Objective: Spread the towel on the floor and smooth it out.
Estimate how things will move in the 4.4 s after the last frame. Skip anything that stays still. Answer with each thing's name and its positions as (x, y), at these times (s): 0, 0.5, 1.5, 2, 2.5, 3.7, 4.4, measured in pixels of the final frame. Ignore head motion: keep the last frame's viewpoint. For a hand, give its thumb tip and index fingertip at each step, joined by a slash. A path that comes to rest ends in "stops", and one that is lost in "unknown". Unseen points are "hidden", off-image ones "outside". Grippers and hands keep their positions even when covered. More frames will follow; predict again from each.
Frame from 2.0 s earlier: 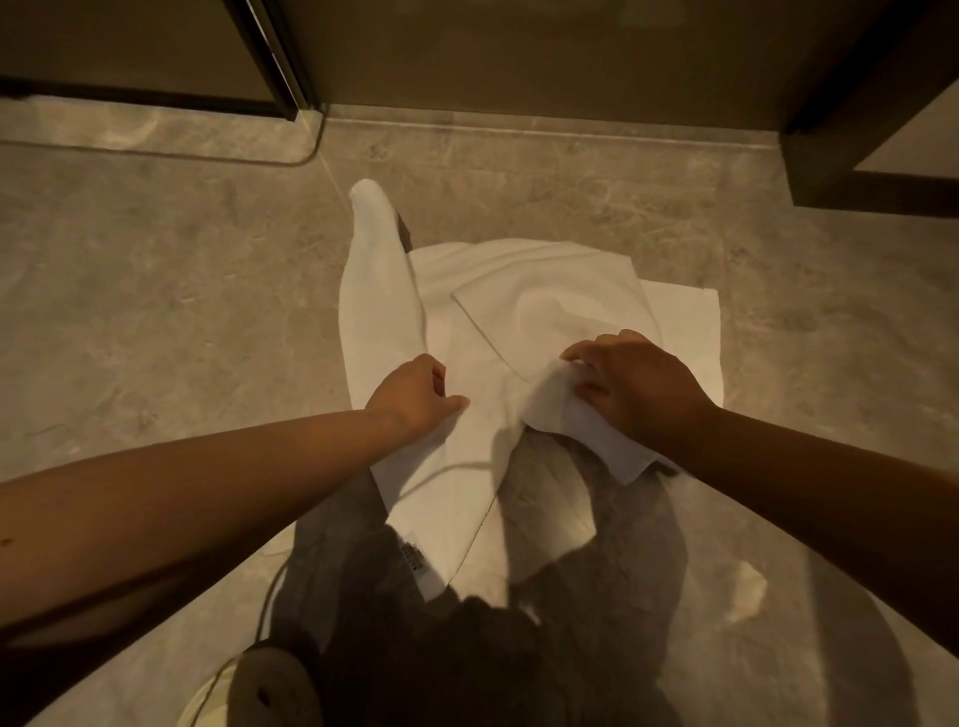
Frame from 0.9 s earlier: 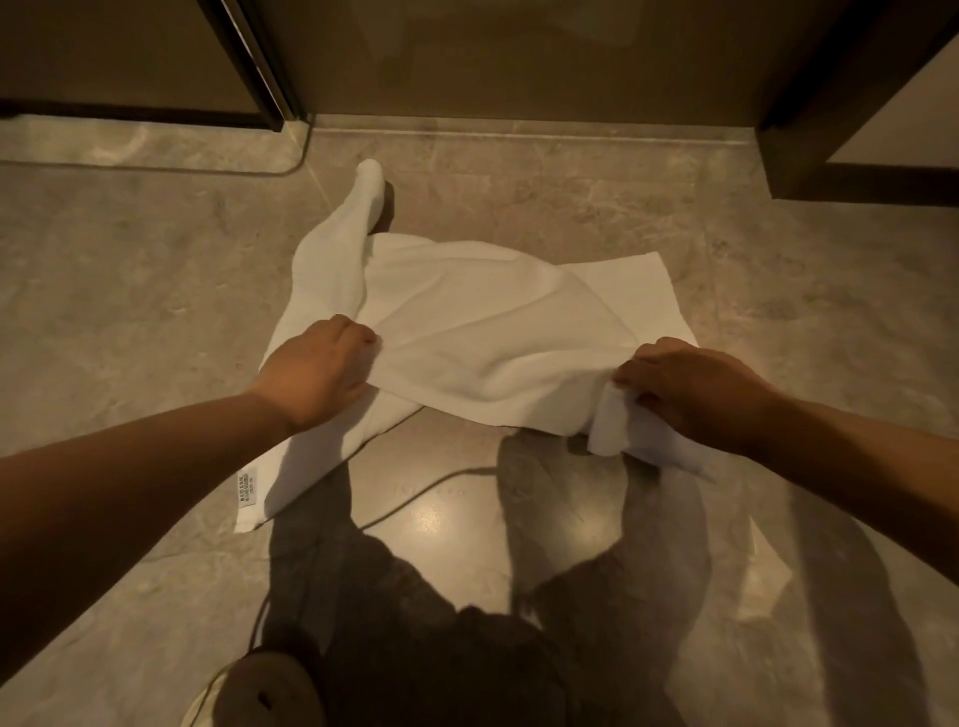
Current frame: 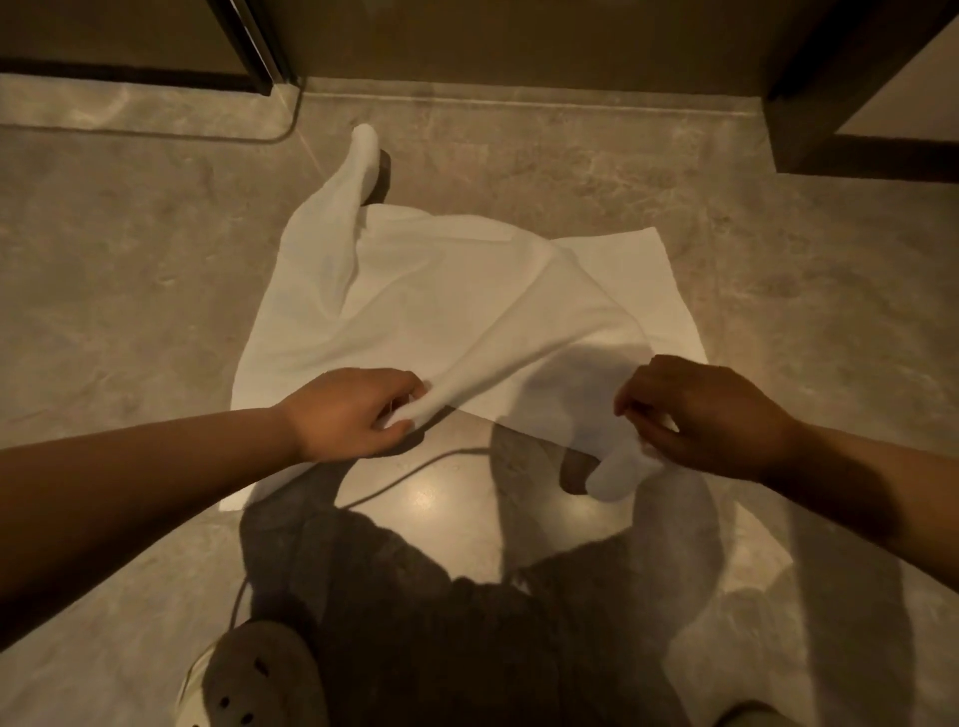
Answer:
white towel: (477, 330) (485, 350) (489, 365) (489, 358) (476, 341) (474, 316) (482, 316)
left hand: (417, 429)/(417, 410) (464, 375)/(481, 317) (403, 462)/(421, 384) (470, 414)/(480, 332) (450, 431)/(448, 342) (454, 387)/(457, 303) (476, 393)/(479, 306)
right hand: (630, 421)/(624, 416) (648, 366)/(631, 325) (699, 365)/(710, 325) (654, 350)/(649, 314) (662, 335)/(686, 285) (644, 347)/(669, 298) (661, 364)/(689, 308)

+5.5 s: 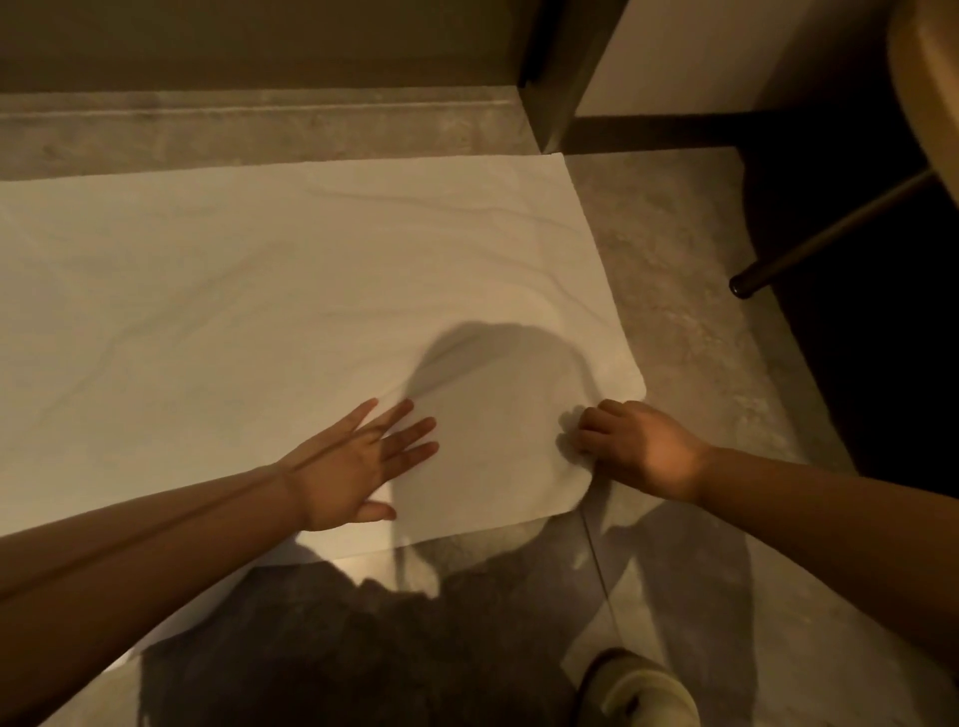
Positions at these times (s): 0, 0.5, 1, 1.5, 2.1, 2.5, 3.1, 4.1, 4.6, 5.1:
white towel: (285, 345) (284, 344) (283, 345) (287, 347) (284, 348) (272, 360) (266, 365) (287, 363) (273, 362) (278, 360)
left hand: (405, 506)/(439, 438) (403, 506)/(438, 437) (404, 507)/(438, 439) (405, 508)/(439, 440) (395, 514)/(432, 448) (328, 459)/(336, 388) (287, 527)/(289, 407) (101, 458)/(51, 378) (92, 400)/(52, 336) (169, 395)/(149, 328)
right hand: (589, 462)/(581, 442) (550, 407)/(560, 402) (558, 432)/(553, 411) (602, 471)/(589, 458) (612, 489)/(603, 465) (448, 462)/(434, 369) (501, 519)/(466, 405) (265, 417)/(276, 322) (248, 395)/(265, 314) (266, 332)/(274, 270)

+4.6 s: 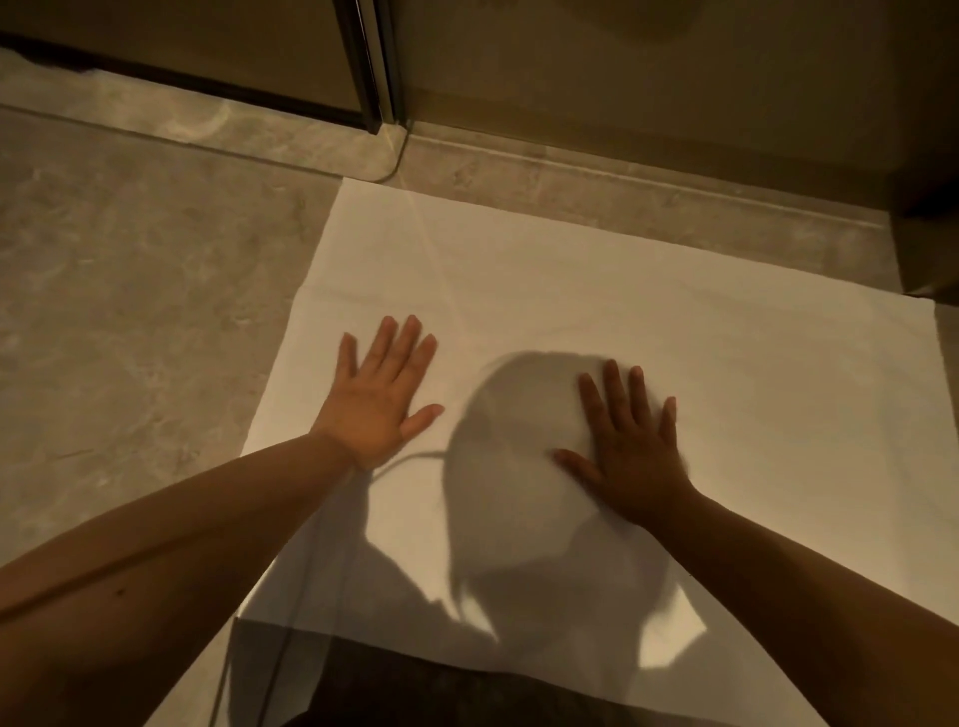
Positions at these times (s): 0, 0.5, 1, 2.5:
left hand: (441, 401)/(428, 335) (494, 420)/(495, 353) (580, 397)/(576, 331) (592, 472)/(570, 390)
right hand: (559, 448)/(589, 375) (580, 389)/(602, 333) (595, 394)/(616, 338) (748, 492)/(785, 433)

